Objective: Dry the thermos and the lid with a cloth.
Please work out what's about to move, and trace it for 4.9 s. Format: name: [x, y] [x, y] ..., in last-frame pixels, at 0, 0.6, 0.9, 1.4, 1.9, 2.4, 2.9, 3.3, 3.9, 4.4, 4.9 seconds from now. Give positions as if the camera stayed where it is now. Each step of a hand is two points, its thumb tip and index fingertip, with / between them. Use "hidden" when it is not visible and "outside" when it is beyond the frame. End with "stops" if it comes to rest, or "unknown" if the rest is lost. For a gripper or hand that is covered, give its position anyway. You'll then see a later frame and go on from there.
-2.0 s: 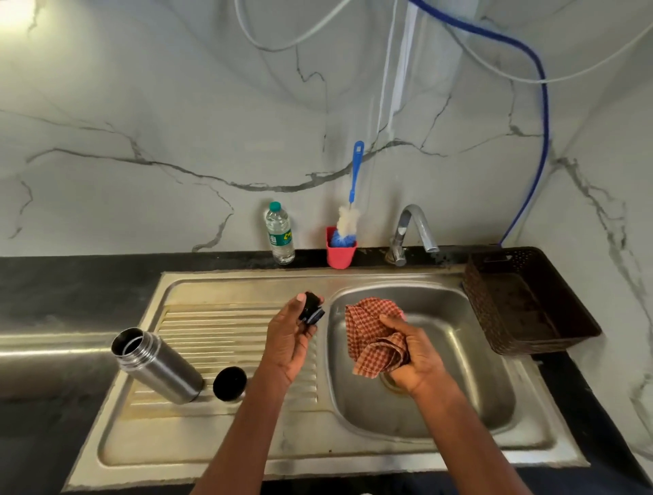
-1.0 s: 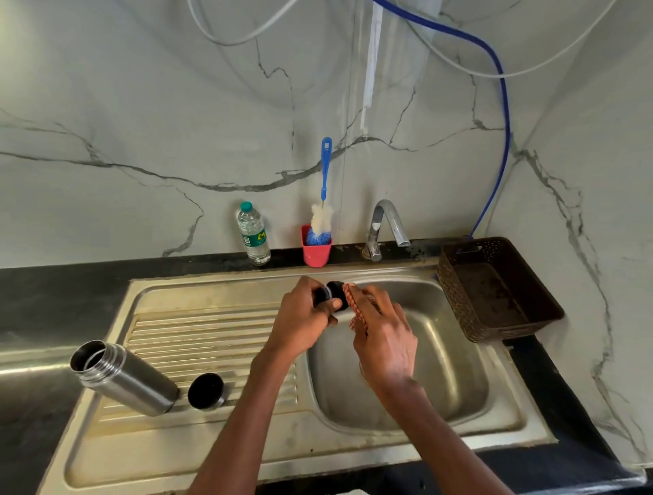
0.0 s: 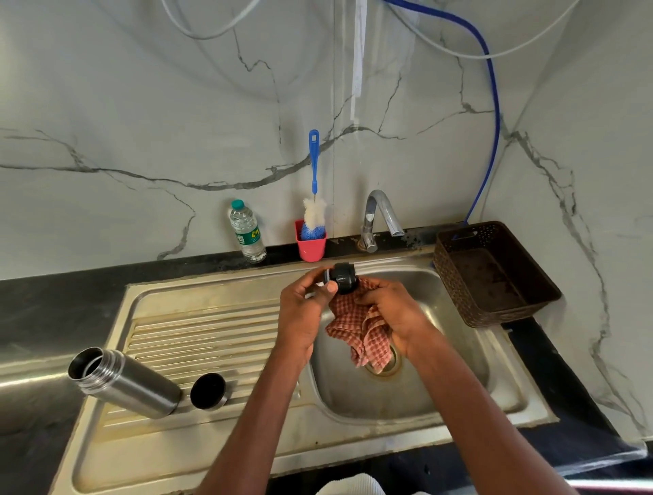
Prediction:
black thermos stopper lid: [342, 278] [335, 288] [340, 299] [318, 276] [334, 286] [333, 295] [341, 310] [332, 285] [328, 286] [333, 298] [334, 305]
red checkered cloth: [360, 327] [345, 284] [343, 284] [352, 336] [343, 344] [356, 299] [350, 295] [352, 342] [353, 318] [344, 306] [365, 325]
left hand: [335, 287]/[333, 266] [328, 289]/[331, 282] [331, 299]/[334, 288] [311, 283]/[311, 277] [332, 299]/[324, 273] [330, 303]/[328, 288] [334, 311]/[334, 296] [327, 299]/[321, 277] [317, 287]/[326, 298] [328, 291]/[329, 304] [324, 301]/[325, 307]
right hand: [359, 303]/[346, 288] [364, 305]/[343, 271] [354, 299]/[335, 277] [349, 318]/[343, 311] [336, 319]/[327, 311] [357, 309]/[348, 280] [355, 302]/[335, 289] [348, 324]/[339, 314] [353, 321]/[340, 303] [352, 312]/[337, 295] [365, 297]/[358, 290]

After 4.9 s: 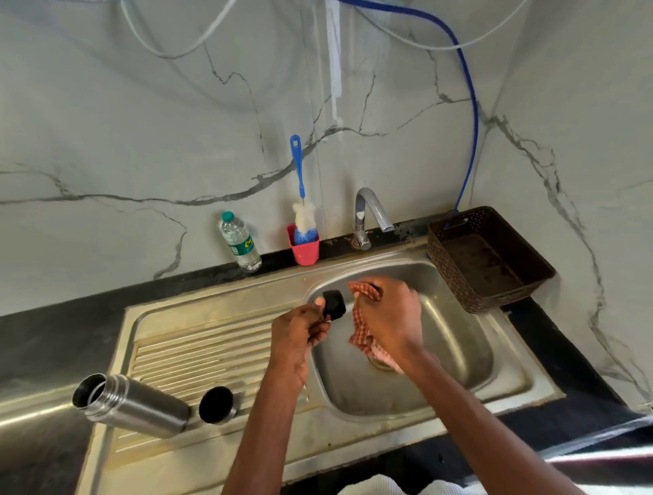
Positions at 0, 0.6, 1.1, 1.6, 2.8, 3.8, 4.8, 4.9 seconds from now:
black thermos stopper lid: [332, 305] [323, 293] [326, 296] [329, 296] [311, 300] hidden [265, 383] [265, 383]
red checkered cloth: [363, 322] [350, 330] [342, 301] [356, 325] [344, 358] [320, 373] [455, 277] [467, 260]
left hand: [321, 302]/[324, 309] [319, 297]/[332, 303] [317, 295]/[331, 301] [319, 300]/[331, 301] [313, 316]/[304, 303] [270, 363]/[259, 347] [441, 270]/[427, 252] [451, 250]/[456, 236]
right hand: [361, 294]/[354, 288] [350, 296]/[338, 291] [347, 297]/[326, 278] [343, 291]/[332, 283] [336, 333]/[322, 325] [315, 358]/[312, 345] [466, 271]/[476, 250] [478, 258]/[479, 242]

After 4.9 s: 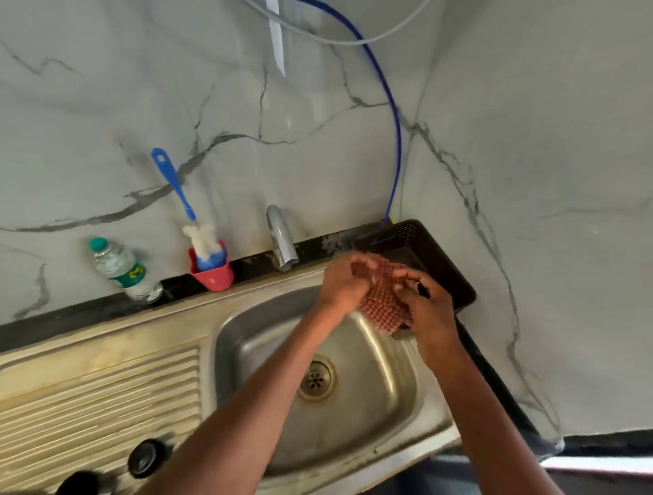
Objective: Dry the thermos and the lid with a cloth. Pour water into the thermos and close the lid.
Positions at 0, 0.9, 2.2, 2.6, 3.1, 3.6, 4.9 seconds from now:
red checkered cloth: [384, 293] [387, 274] [403, 285] stops
clear plastic water bottle with green label: [127, 272] [127, 272] [127, 272] [127, 272] [127, 270] [140, 281] [233, 401]
small green bottle cap: [99, 245] [99, 245] [99, 245] [99, 245] [111, 241] [132, 239] [171, 374]
left hand: [368, 281]/[373, 265] [374, 281]/[363, 263] [117, 404]/[105, 383] [138, 377]/[108, 357] [145, 384]/[112, 348] [141, 389]/[119, 361] [189, 360]/[194, 349]
right hand: [395, 291]/[395, 275] [390, 292]/[383, 284] [169, 374]/[164, 359] [109, 328]/[128, 302] [94, 293]/[143, 269] [113, 300]/[138, 280] [199, 422]/[223, 388]

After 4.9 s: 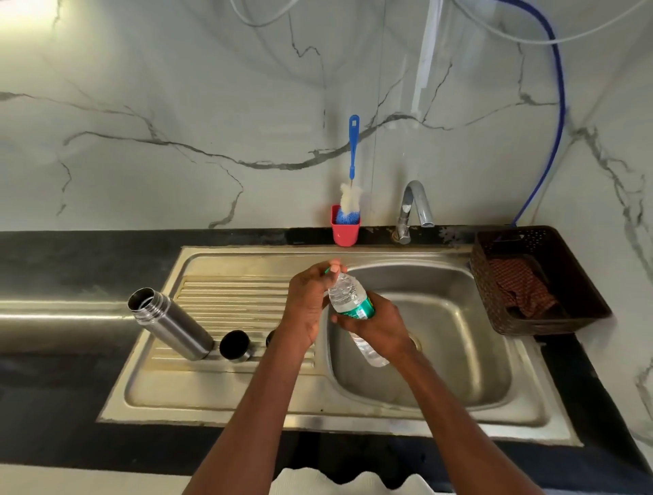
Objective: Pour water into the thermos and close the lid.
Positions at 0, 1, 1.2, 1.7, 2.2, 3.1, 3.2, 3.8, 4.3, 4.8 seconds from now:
steel thermos: [172, 326] [172, 326] [172, 326] [172, 326] [175, 313] [339, 254] [341, 254] [339, 254] stops
clear plastic water bottle with green label: [357, 314] [296, 363] [284, 363] [279, 338] [254, 321] [407, 250] [414, 250] [411, 231] [407, 226] [409, 223]
small green bottle cap: [333, 270] hidden hidden [237, 394] [237, 394] hidden hidden hidden hidden hidden
left hand: [338, 271]/[342, 265] [268, 379]/[270, 375] [267, 379]/[268, 372] [166, 359]/[160, 360] [192, 315]/[159, 302] [348, 273]/[333, 234] [347, 273]/[336, 235] [347, 272]/[330, 233] stops
right hand: [334, 317]/[350, 305] [276, 384]/[287, 352] [261, 384]/[275, 349] [257, 350]/[273, 324] [232, 333]/[247, 306] [397, 268]/[403, 233] [404, 266]/[409, 228] [408, 243]/[400, 207] [401, 239]/[394, 201] [401, 234]/[395, 198]

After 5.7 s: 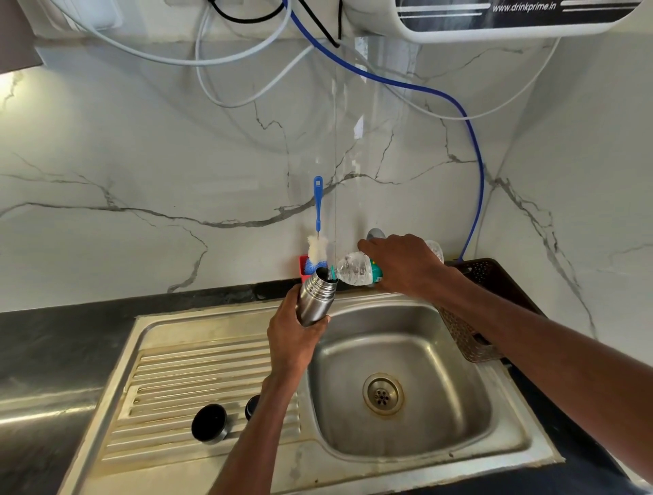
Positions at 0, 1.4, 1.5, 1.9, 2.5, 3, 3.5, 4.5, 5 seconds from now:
steel thermos: [315, 301] [308, 302] [307, 302] [308, 303] [306, 305] [301, 305] [287, 308] [250, 308] [214, 331]
clear plastic water bottle with green label: [381, 266] [372, 265] [372, 264] [372, 263] [365, 259] [355, 248] [328, 242] [270, 235] [260, 308]
left hand: [331, 320]/[308, 288] [327, 320]/[302, 290] [327, 319]/[302, 289] [327, 321]/[302, 289] [325, 322]/[300, 291] [321, 321]/[296, 292] [307, 322]/[282, 295] [268, 322]/[243, 298] [233, 340]/[207, 321]
right hand: [371, 278]/[365, 245] [363, 280]/[353, 242] [362, 280]/[353, 243] [364, 281]/[352, 244] [371, 272]/[347, 241] [363, 264]/[332, 234] [331, 242]/[299, 228] [285, 245]/[250, 237] [239, 331]/[256, 296]

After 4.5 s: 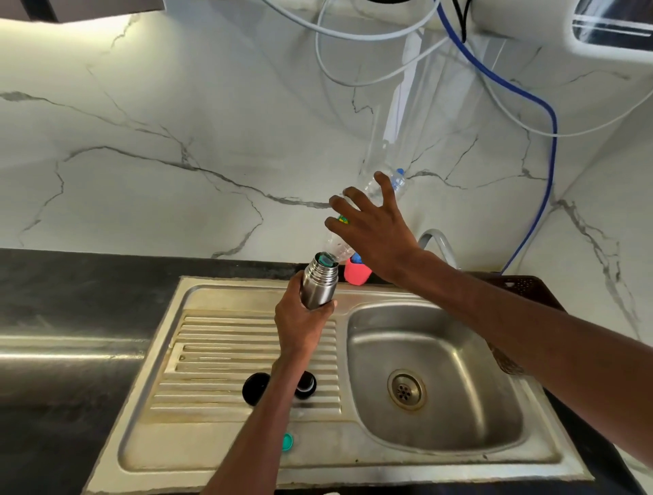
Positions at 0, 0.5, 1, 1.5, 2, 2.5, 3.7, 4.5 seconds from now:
steel thermos: [318, 287] [277, 303] [258, 312] stops
clear plastic water bottle with green label: [359, 219] [332, 289] [326, 330] [336, 362] [346, 383] [375, 342] [390, 324] [408, 313]
small green bottle cap: [287, 442] [287, 442] [287, 442] [287, 442] [289, 436] [340, 303] [345, 302] [389, 267]
left hand: [336, 303]/[315, 276] [296, 315]/[272, 293] [279, 322]/[250, 300] [269, 396]/[266, 395] [294, 434]/[294, 425] [339, 308]/[334, 306] [344, 307]/[339, 304] [396, 329]/[400, 313]
right hand: [371, 231]/[339, 217] [311, 307]/[328, 276] [305, 340]/[330, 318] [319, 377]/[338, 345] [332, 401]/[345, 367] [361, 357]/[378, 326] [431, 330]/[425, 319] [435, 338]/[416, 344]

